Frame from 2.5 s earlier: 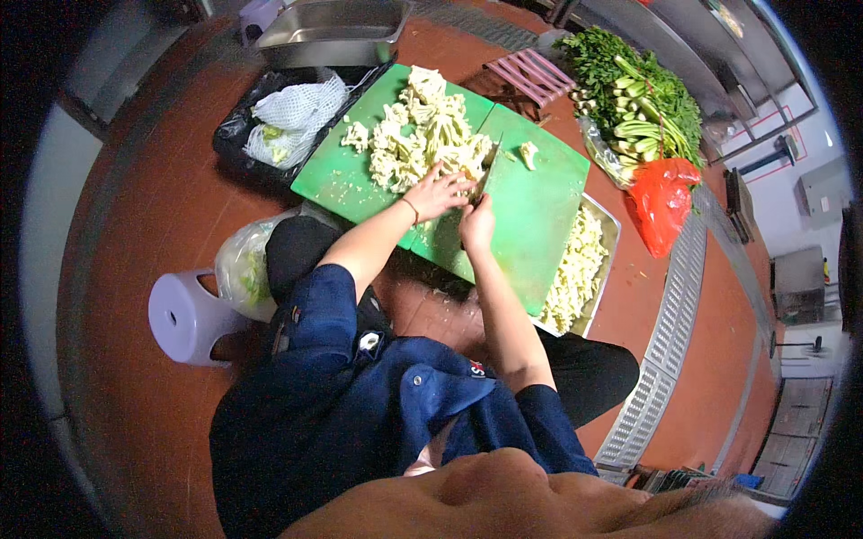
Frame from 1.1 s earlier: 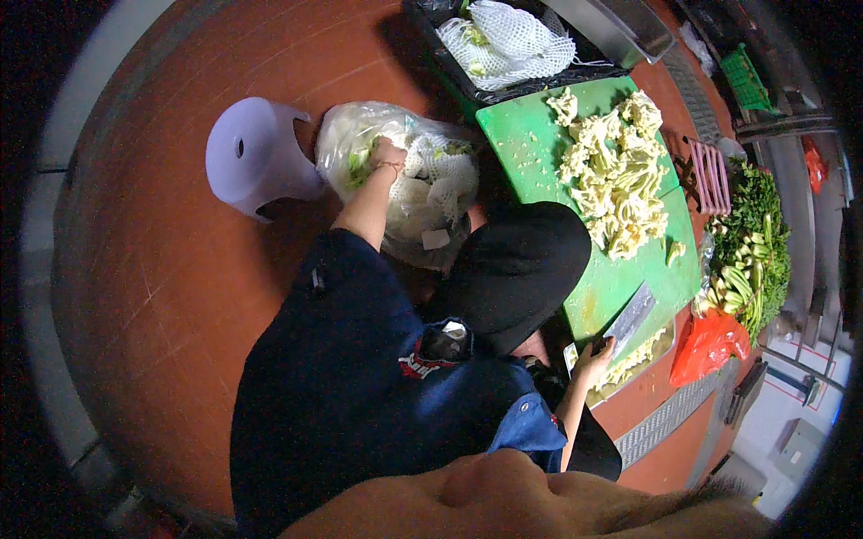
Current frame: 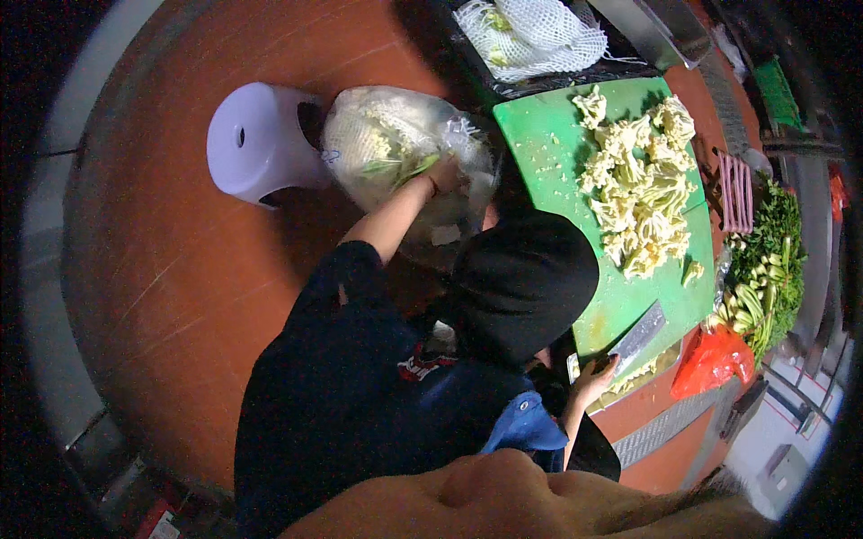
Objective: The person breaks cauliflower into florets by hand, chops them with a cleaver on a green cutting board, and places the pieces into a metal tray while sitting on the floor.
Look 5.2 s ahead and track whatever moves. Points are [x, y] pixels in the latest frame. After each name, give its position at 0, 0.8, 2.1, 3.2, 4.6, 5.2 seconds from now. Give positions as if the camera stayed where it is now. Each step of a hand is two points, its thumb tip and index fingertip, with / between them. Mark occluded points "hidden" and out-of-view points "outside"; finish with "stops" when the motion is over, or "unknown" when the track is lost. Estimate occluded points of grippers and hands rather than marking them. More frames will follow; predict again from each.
clear plastic bag of cauliflower: [409, 164] [407, 170] [404, 161] [397, 159] [403, 181] [408, 182]
left hand: [453, 181]/[453, 168] [409, 183]/[410, 163] [422, 137]/[417, 124] [422, 149]/[420, 140] [406, 184]/[401, 176] [393, 217]/[386, 211]

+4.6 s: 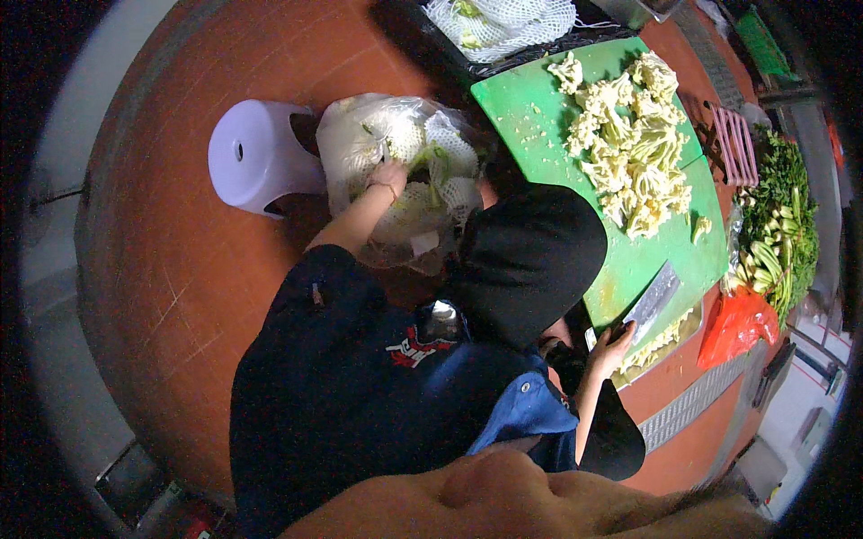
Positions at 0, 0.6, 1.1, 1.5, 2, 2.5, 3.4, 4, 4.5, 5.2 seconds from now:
cauliflower head: hidden hidden hidden [399, 211] [393, 217] [399, 218] [411, 214] [408, 198] [375, 185] [368, 165]
left hand: [404, 178]/[398, 172] [394, 212]/[387, 207] [395, 214]/[388, 208] [375, 213]/[367, 209] [378, 189]/[369, 187] [409, 218]/[397, 215] [390, 199]/[386, 192] [396, 195]/[382, 178] [369, 205]/[365, 180] [356, 184]/[378, 173]
right hand: [609, 331]/[635, 322] [608, 334]/[635, 325] [608, 334]/[634, 326] [610, 335]/[631, 326] [612, 224]/[629, 200] [409, 225]/[411, 214] [463, 190]/[469, 184] [460, 182]/[464, 173] [441, 158]/[447, 152] [376, 183]/[385, 176]

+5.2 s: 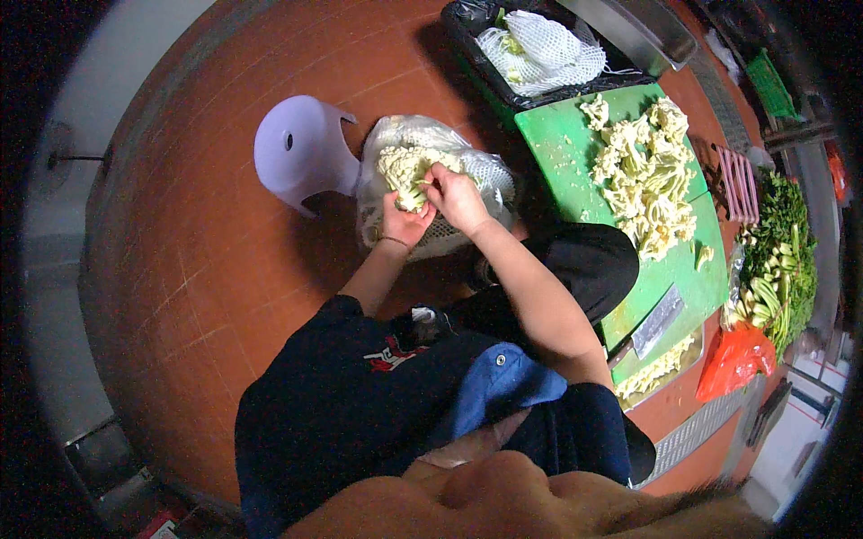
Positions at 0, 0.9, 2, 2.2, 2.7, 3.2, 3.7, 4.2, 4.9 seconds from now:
cauliflower head: [415, 172] [398, 145] [681, 234] [659, 270] [645, 286] [647, 291] [652, 286] stops
green cauliflower leaf stalk: hidden hidden hidden hidden [617, 340] [598, 301] [568, 246] [519, 173] hidden
left hand: [399, 190]/[421, 183] [382, 160]/[392, 153] [657, 244]/[677, 222] [633, 278]/[655, 268] [618, 295]/[645, 294] [623, 299]/[651, 286] [636, 294]/[642, 286] [655, 307]/[661, 295] [652, 286]/[655, 261]
right hand: [425, 187]/[433, 183] [438, 210]/[433, 196] [666, 260]/[673, 263] [637, 288]/[633, 291] [632, 322]/[627, 321] [650, 313]/[654, 312] [651, 310]/[645, 312] [535, 196]/[532, 168] [604, 347]/[629, 353]

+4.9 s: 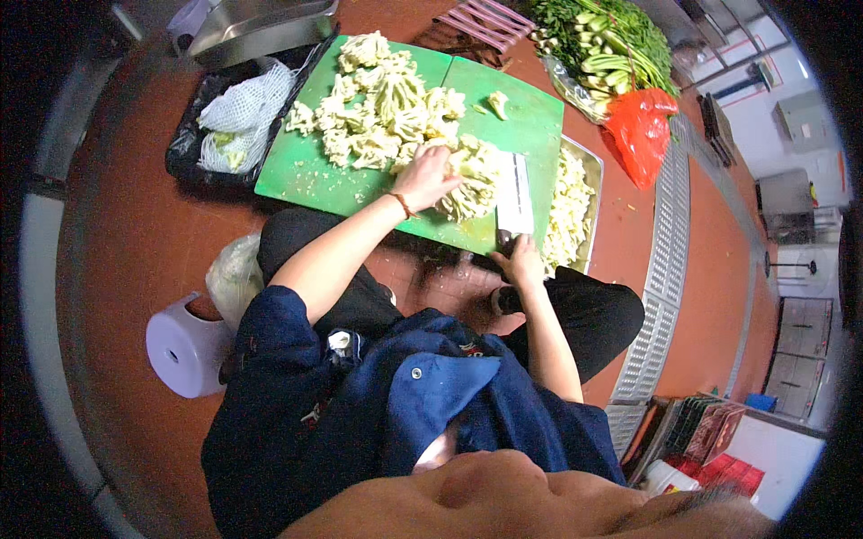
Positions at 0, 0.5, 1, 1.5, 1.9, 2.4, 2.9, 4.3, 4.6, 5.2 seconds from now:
steel cleaver: [514, 197] [540, 177] [497, 193] [481, 177] [470, 174] [461, 196] [436, 213] [540, 200] [506, 166] [518, 183]
cauliflower head: [469, 178] [474, 171] [468, 174] [473, 176] [478, 178] [498, 179] [498, 179] [498, 179] [487, 166] [485, 140]
left hand: [461, 180]/[445, 161] [459, 177]/[450, 152] [460, 182]/[454, 156] [458, 190]/[454, 163] [454, 194]/[453, 166] [416, 196]/[408, 166] [408, 215]/[396, 191] [260, 210]/[248, 195] [454, 237]/[472, 219] [550, 150]/[557, 140]
right hand: [495, 255]/[521, 236] [532, 247]/[535, 242] [505, 256]/[511, 251] [489, 228]/[496, 231] [477, 222]/[482, 226] [474, 249]/[481, 250] [460, 269]/[473, 265] [523, 236]/[535, 223] [488, 205]/[500, 192] [509, 226]/[523, 210]

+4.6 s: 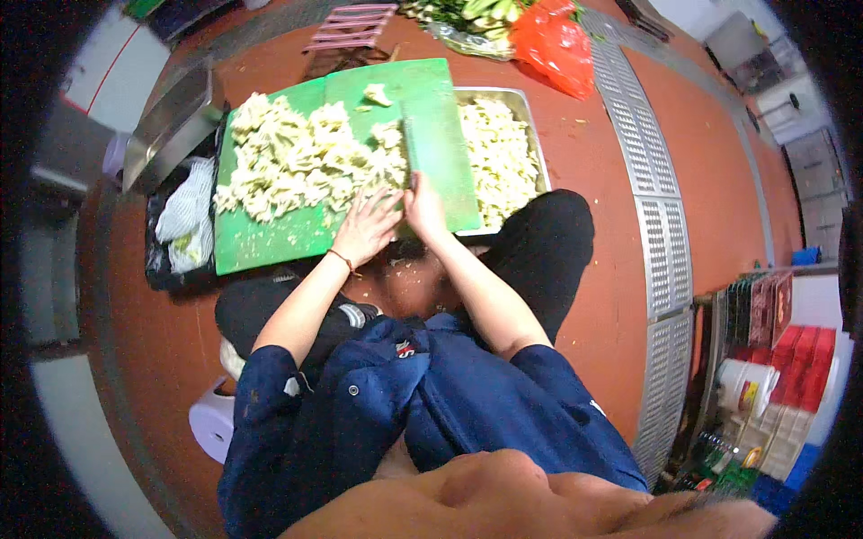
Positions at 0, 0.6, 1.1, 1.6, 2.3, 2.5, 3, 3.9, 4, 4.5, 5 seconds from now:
steel cleaver: [410, 146] [434, 152] [419, 141] [438, 176] [419, 207] [420, 212] [427, 205] [433, 214] [431, 214] [424, 212] [431, 204]
cauliflower head: [387, 155] [377, 134] stops
cauliflower floret: hidden hidden [474, 135] [449, 137] [403, 209] [403, 211] [461, 177] stops
cauliflower floret: hidden hidden hidden hidden hidden hidden hidden [408, 184] [407, 183] [399, 191] [395, 197]
left hand: [388, 232]/[396, 209] [438, 109]/[440, 97] [476, 149]/[475, 149] [430, 133]/[437, 129] [399, 204]/[392, 206] [399, 206]/[393, 208] [373, 187]/[371, 187] [395, 197]/[389, 192] [395, 196]/[389, 192] [394, 198]/[389, 193] [392, 205]/[387, 201]
right hand: [407, 189]/[415, 172] [433, 198]/[442, 177] [434, 219]/[438, 213] [445, 212]/[449, 190] [446, 255]/[451, 244] [444, 255]/[452, 253] [456, 253]/[463, 250] [457, 260]/[468, 258] [456, 257]/[467, 255] [456, 257]/[465, 253] [458, 248]/[467, 245]

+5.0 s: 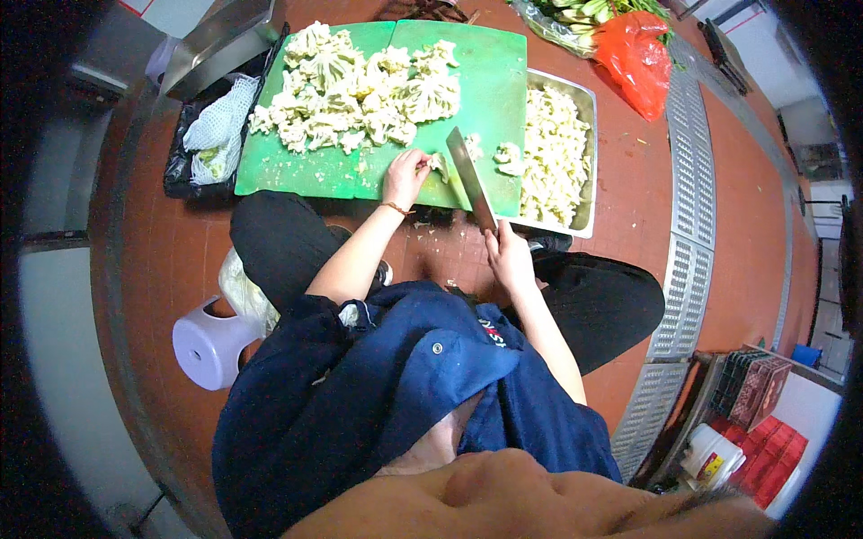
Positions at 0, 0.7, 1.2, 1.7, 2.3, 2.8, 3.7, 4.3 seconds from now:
steel cleaver: [471, 179] [469, 176] [459, 190] [460, 184] [455, 184] [469, 172] [461, 181] [441, 183]
cauliflower floret: [437, 164] [430, 167] [431, 166] [475, 144] [475, 144] [475, 144] hidden hidden
cauliflower floret: hidden hidden [404, 135] [416, 143] [429, 159] [430, 162] [432, 168] hidden
left hand: [429, 169]/[425, 163] [426, 168]/[422, 161] [431, 170]/[426, 163] [414, 159]/[409, 146] [423, 161]/[421, 149] [427, 165]/[421, 157] [432, 162]/[428, 156] [408, 170]/[406, 160]
right hand: [486, 233]/[496, 231] [484, 228]/[493, 229] [479, 238]/[490, 236] [480, 232]/[490, 232] [475, 239]/[486, 235] [482, 226]/[491, 227] [477, 235]/[488, 235] [465, 238]/[477, 237]

